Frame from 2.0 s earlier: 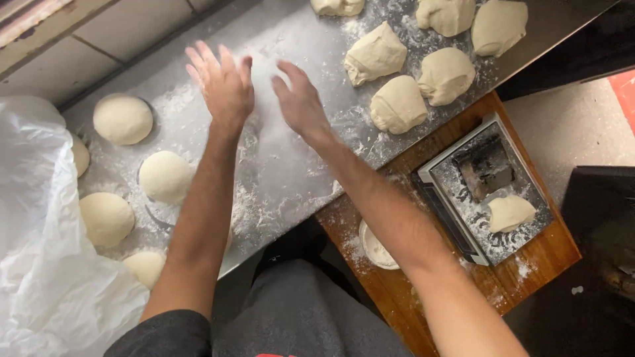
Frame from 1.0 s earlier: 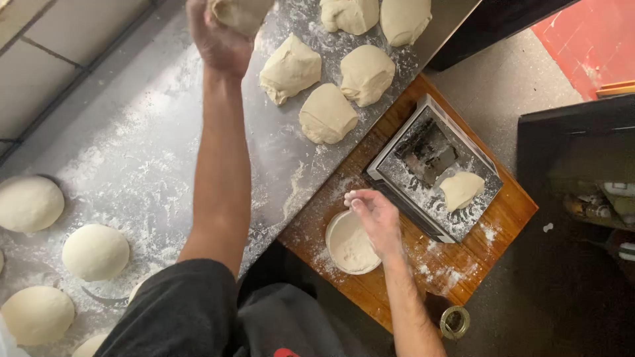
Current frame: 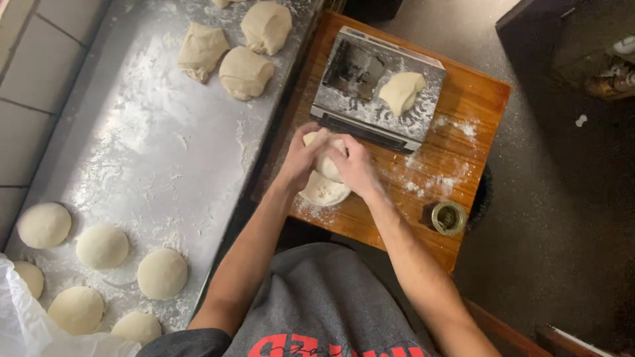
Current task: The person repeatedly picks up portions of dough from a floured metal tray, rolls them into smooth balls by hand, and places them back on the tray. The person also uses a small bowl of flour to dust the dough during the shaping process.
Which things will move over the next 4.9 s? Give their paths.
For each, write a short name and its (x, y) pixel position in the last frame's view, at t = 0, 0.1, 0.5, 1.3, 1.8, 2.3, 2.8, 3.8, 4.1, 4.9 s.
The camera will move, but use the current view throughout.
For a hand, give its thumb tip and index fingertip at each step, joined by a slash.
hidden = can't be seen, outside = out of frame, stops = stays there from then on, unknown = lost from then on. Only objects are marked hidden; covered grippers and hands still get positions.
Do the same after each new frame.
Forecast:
pale dough portion: (325, 154) (342, 163) (365, 187) (331, 159) (321, 148) (325, 158) (330, 166) (340, 175) (372, 158) (371, 153)
left hand: (326, 134)/(309, 125) (328, 132)/(341, 139) (328, 142)/(347, 147) (290, 115)/(291, 116) (275, 115)/(278, 104) (275, 115)/(289, 100) (266, 120)/(330, 131) (347, 175)/(342, 167) (363, 172)/(390, 166) (362, 157)/(364, 148)
right hand: (327, 149)/(330, 138) (331, 154)/(340, 136) (340, 161)/(351, 140) (355, 140)/(321, 135) (341, 132)/(331, 129) (345, 131)/(338, 124) (344, 134)/(343, 114) (372, 170)/(362, 171) (381, 146)/(359, 128) (395, 123)/(362, 102)

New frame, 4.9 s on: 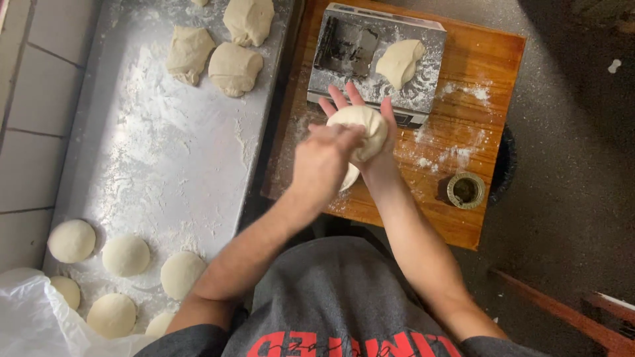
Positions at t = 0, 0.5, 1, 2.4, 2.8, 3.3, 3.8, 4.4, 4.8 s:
pale dough portion: (359, 133) (350, 123) (355, 130) (352, 125) (355, 123) (363, 127) (361, 138) (354, 129) (351, 127)
left hand: (357, 138)/(358, 128) (364, 148)/(371, 128) (351, 137)/(353, 118) (365, 142)/(369, 133) (359, 145)/(372, 129) (362, 141)/(370, 124) (358, 139)/(352, 117) (363, 138)/(373, 131) (358, 143)/(367, 125)
right hand: (391, 96)/(352, 78) (384, 108)/(347, 89) (387, 112)/(346, 91) (392, 106)/(347, 86) (391, 107)/(350, 88) (393, 111)/(351, 93) (397, 115)/(354, 99) (383, 115)/(350, 91) (388, 112)/(350, 89)

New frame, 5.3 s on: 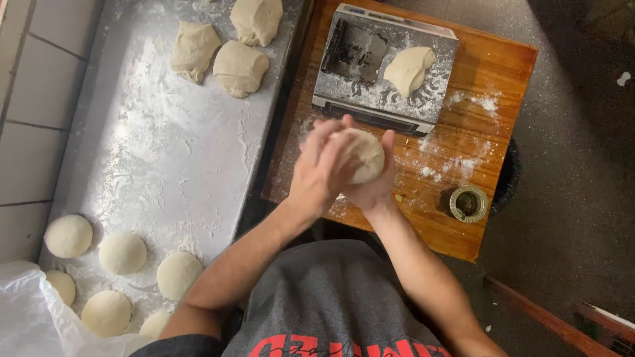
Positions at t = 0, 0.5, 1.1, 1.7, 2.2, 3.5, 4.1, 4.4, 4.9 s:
pale dough portion: (357, 156) (346, 151) (343, 169) (325, 160) (294, 156) (84, 174) stops
left hand: (352, 154)/(360, 138) (344, 158)/(359, 150) (313, 141)/(288, 126) (294, 163)/(303, 156) (251, 187)/(255, 167) (125, 135)/(103, 123) (203, 174)/(193, 161) (174, 161)/(180, 143) (116, 112)/(105, 111)
right hand: (389, 127)/(347, 110) (382, 121)/(336, 122) (376, 133)/(334, 139) (310, 162)/(330, 151) (292, 139)/(285, 135) (127, 132)/(137, 136) (347, 167)/(339, 163) (230, 154)/(218, 153) (147, 113)/(151, 104)

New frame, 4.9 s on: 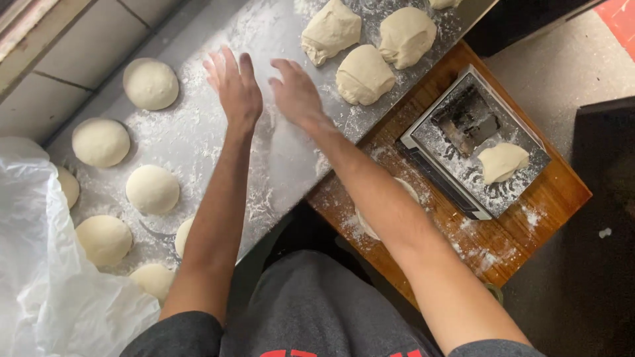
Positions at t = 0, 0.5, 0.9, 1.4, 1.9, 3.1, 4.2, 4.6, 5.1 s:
pale dough portion: (364, 74) (370, 66) (357, 85) (397, 153) (446, 187) (460, 228) (389, 214) (435, 230) (457, 209)
left hand: (246, 59)/(224, 43) (387, 71)/(353, 60) (346, 68)/(355, 68) (397, 113)/(415, 127) (460, 171)/(465, 178) (469, 205)/(509, 212) (416, 224)/(413, 216) (453, 258)/(488, 258) (475, 245)/(497, 237)
right hand: (269, 74)/(271, 63) (408, 72)/(390, 67) (387, 92)/(391, 79) (423, 142)/(464, 130) (495, 198)/(481, 191) (532, 250)/(529, 236) (439, 244)/(436, 241) (471, 230)/(467, 205) (502, 225)/(483, 184)

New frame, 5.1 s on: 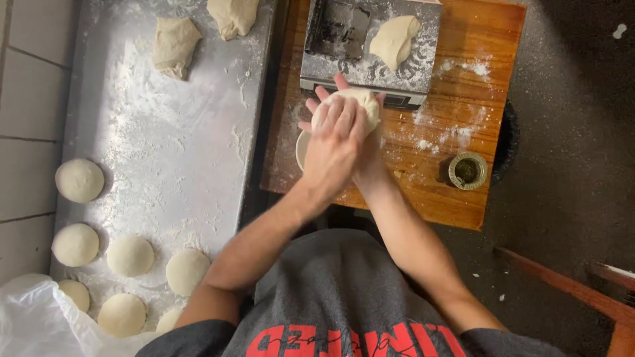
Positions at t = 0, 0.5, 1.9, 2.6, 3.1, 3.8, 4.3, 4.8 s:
pale dough portion: (349, 111) (356, 123) (357, 125) (357, 112) (362, 119) (356, 115) (361, 126) (362, 124)
left hand: (355, 129)/(360, 109) (358, 139)/(363, 117) (356, 132)/(354, 109) (370, 136)/(377, 120) (355, 125)/(361, 106) (368, 128)/(375, 110) (354, 124)/(357, 117) (358, 126)/(361, 121)
right hand: (386, 96)/(347, 75) (393, 109)/(359, 85) (388, 109)/(354, 90) (392, 96)/(357, 72) (391, 108)/(356, 85) (392, 96)/(351, 74) (395, 102)/(352, 82) (401, 93)/(351, 73)

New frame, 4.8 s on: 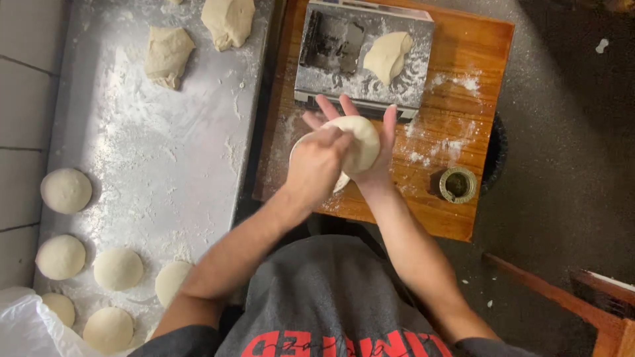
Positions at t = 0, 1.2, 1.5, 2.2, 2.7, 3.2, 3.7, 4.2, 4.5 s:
pale dough portion: (353, 144) (336, 164) (329, 163) (304, 170) (115, 211) (122, 213) stops
pale dough portion: (169, 57) (169, 57) (169, 57) (169, 57) (169, 57) (169, 57) (169, 57) (163, 43) (149, 44)
left hand: (349, 148)/(352, 143) (334, 154)/(283, 103) (275, 156)/(275, 154) (249, 192)/(256, 173) (51, 247)/(88, 206) (75, 204)/(67, 185) (163, 116)/(128, 122) (153, 39)/(157, 46) (116, 44)/(148, 43)
right hand: (391, 116)/(343, 94) (373, 137)/(332, 130) (336, 139)/(322, 146) (283, 165)/(288, 157) (82, 188)/(105, 184) (81, 213)/(77, 201) (197, 134)/(194, 124) (265, 115)/(261, 111) (247, 96)/(241, 92)

